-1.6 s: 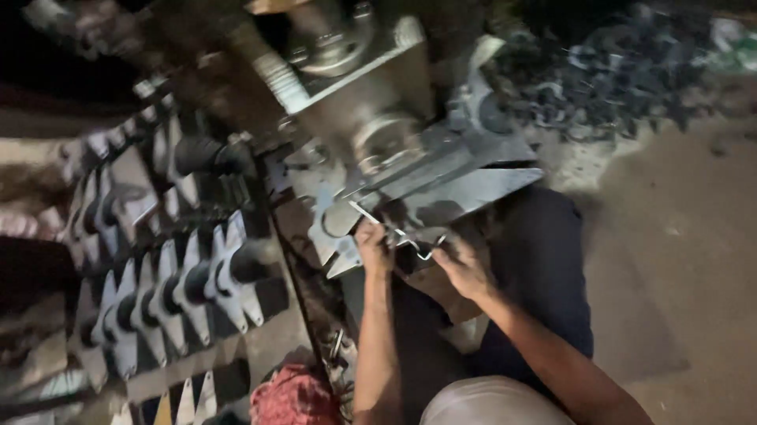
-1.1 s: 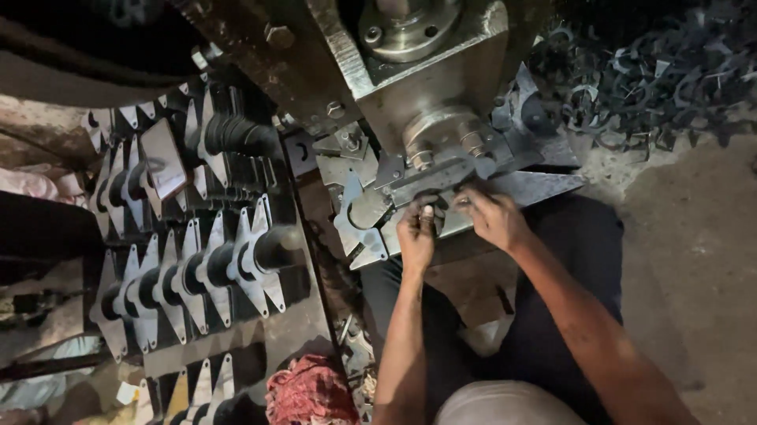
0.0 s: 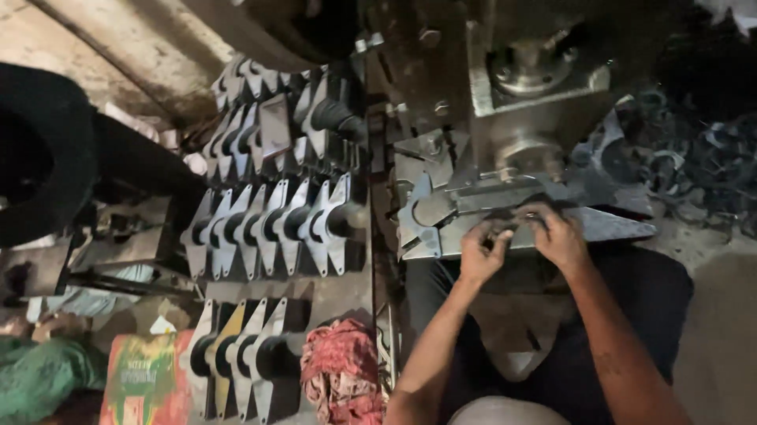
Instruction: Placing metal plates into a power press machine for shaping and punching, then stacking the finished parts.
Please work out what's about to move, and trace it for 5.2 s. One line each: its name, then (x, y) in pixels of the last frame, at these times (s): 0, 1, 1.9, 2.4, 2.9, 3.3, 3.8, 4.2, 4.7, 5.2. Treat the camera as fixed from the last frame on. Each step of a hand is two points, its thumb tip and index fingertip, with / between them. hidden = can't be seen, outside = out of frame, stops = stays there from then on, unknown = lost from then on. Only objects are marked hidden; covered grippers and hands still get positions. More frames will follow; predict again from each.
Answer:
curved steel plate: (511, 215) (513, 188) (523, 197) hidden hidden hidden hidden hidden hidden hidden
curved steel plate: (407, 218) (407, 218) (407, 218) (423, 205) (449, 237) (487, 228) (481, 210) (476, 210) (498, 207) (493, 222)
left hand: (509, 234)/(506, 228) (490, 217)/(475, 207) (491, 212)/(479, 202) (427, 221)/(425, 226) (462, 235)/(457, 250) (494, 238)/(497, 250) (503, 258)/(500, 259) (502, 261)/(496, 256) (493, 226)/(492, 200) (479, 214)/(480, 215)
right hand: (531, 219)/(527, 204) (549, 208)/(549, 191) (568, 200)/(571, 204) unknown

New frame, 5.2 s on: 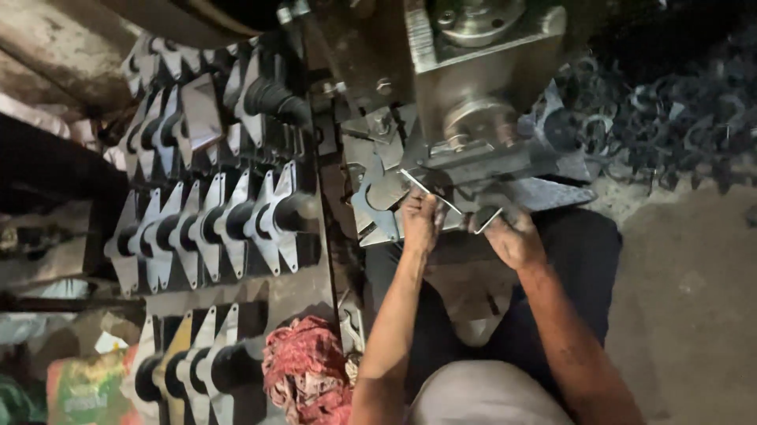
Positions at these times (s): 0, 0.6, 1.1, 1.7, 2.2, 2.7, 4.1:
curved steel plate: (447, 203) (462, 200) (464, 192) (492, 183) (458, 168) (461, 169) hidden
curved steel plate: (360, 199) (360, 199) (360, 199) (360, 199) (360, 199) (360, 199) (428, 213)
left hand: (433, 194)/(434, 195) (459, 214)/(464, 203) (459, 212)/(461, 202) (474, 190)/(489, 165) (433, 199)/(417, 189) (434, 195)/(427, 192) (421, 208)/(413, 214)
right hand: (493, 207)/(485, 197) (488, 201)/(474, 191) (484, 196)/(471, 182) (499, 205)/(502, 186) (488, 198)/(489, 176) (497, 183)/(494, 167) (478, 227)/(473, 237)

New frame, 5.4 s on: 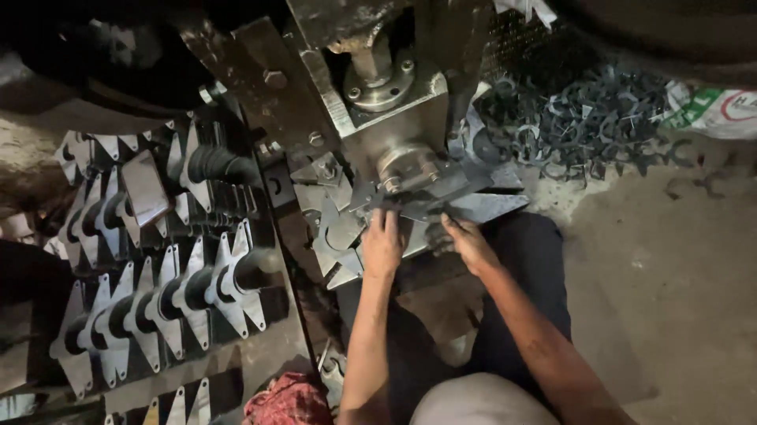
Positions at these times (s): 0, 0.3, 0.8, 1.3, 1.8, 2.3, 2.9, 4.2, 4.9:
curved steel plate: (412, 210) (397, 216) (415, 213) (422, 208) (444, 182) (412, 177) (416, 190) hidden hidden
curved steel plate: (321, 243) (321, 243) (321, 243) (321, 243) (321, 243) (321, 243) (321, 243) (387, 234) (374, 211)
left hand: (398, 223)/(386, 204) (381, 214)/(383, 217) (414, 227)/(413, 223) (414, 226)/(413, 222) (417, 195)/(423, 167) (390, 220)/(376, 214) (395, 217)/(387, 216) (380, 242)/(372, 249) (390, 236)/(390, 240)
right hand: (445, 214)/(435, 223) (437, 220)/(426, 215) (434, 211)/(424, 203) (428, 207)/(423, 189) (446, 198)/(454, 175) (447, 199)/(441, 183) (454, 197)/(447, 185) (430, 242)/(424, 254) (410, 217)/(410, 227)

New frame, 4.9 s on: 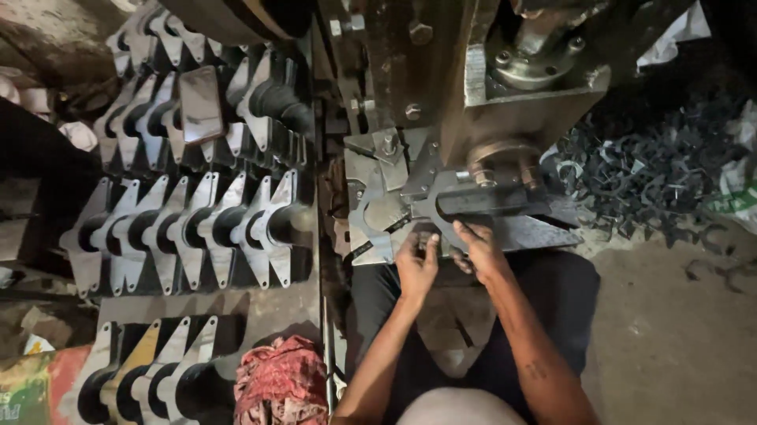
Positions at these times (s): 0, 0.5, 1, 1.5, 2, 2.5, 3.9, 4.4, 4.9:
curved steel plate: (427, 207) (450, 217) (455, 226) (458, 226) (451, 232) (420, 231) (468, 189) (462, 189) (512, 193)
curved steel plate: (357, 218) (357, 218) (357, 218) (357, 218) (357, 218) (357, 218) (357, 218) (357, 218) (343, 210)
left hand: (434, 237)/(432, 241) (436, 244)/(428, 235) (427, 215)/(426, 215) (445, 238)/(447, 232) (437, 244)/(439, 237) (390, 259)/(407, 235) (435, 208)/(424, 206) (428, 206)/(415, 201) (353, 212)/(341, 219)
right hand: (458, 224)/(453, 233) (480, 214)/(463, 221) (494, 221)/(470, 215) (479, 236)/(471, 219) (461, 244)/(454, 227) (431, 246)/(443, 221) (493, 202)/(498, 191) (487, 200)/(496, 192) (522, 205)/(520, 204)

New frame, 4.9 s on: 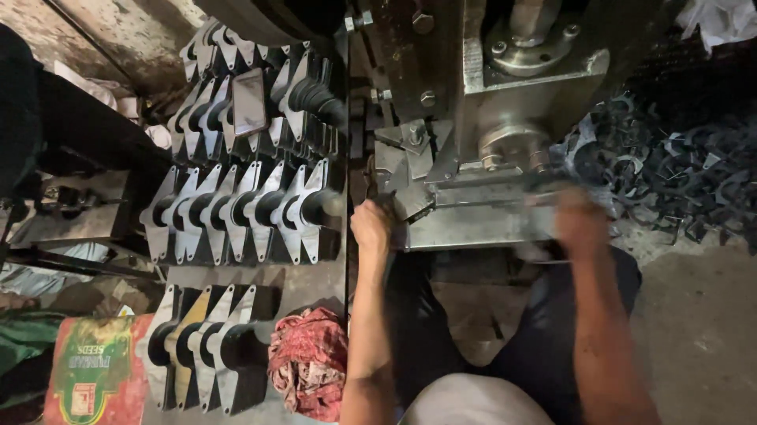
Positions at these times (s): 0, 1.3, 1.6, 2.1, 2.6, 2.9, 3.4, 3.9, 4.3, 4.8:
curved steel plate: (378, 203) (462, 199) (472, 202) (509, 204) (477, 223) (486, 217) (490, 214) (497, 211) (522, 196) (496, 183)
left hand: (388, 205)/(377, 212) (466, 221)/(459, 221) (473, 227)/(464, 217) (497, 209)/(498, 183) (468, 229)/(468, 214) (468, 228)/(469, 221) (472, 227)/(467, 224) (482, 235)/(491, 223) (501, 202)/(508, 184) (464, 208)/(458, 204)
right hand: (561, 201)/(560, 200) (492, 216)/(492, 228) (507, 213)/(508, 208) (544, 210)/(536, 210) (510, 236)/(502, 228) (511, 222)/(501, 212) (511, 223)/(505, 207) (518, 204)/(547, 167) (522, 214)/(536, 194) (523, 208)/(525, 196)

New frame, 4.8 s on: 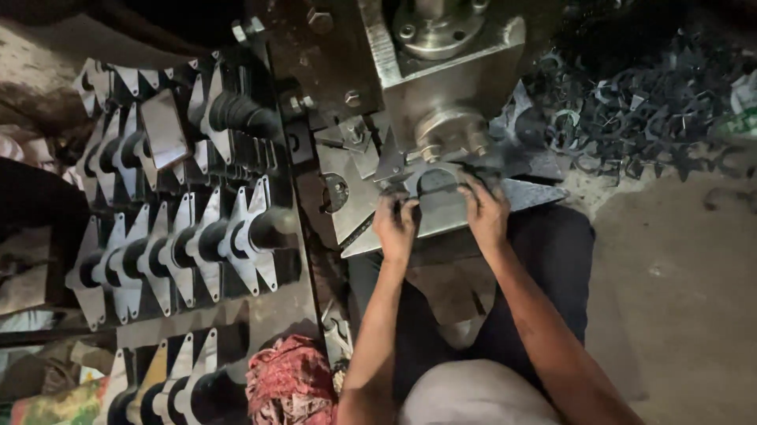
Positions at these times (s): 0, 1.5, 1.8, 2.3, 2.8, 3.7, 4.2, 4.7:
red patterned rag: (290, 381) (290, 381) (290, 381) (307, 356) (315, 123) (360, 120) (371, 151) (370, 140)
left hand: (411, 200)/(404, 197) (424, 271)/(415, 260) (374, 330)/(360, 301) (320, 371)/(298, 335) (301, 125)/(285, 129) (355, 106)/(373, 93) (382, 131)/(374, 128) (373, 148)/(360, 125)

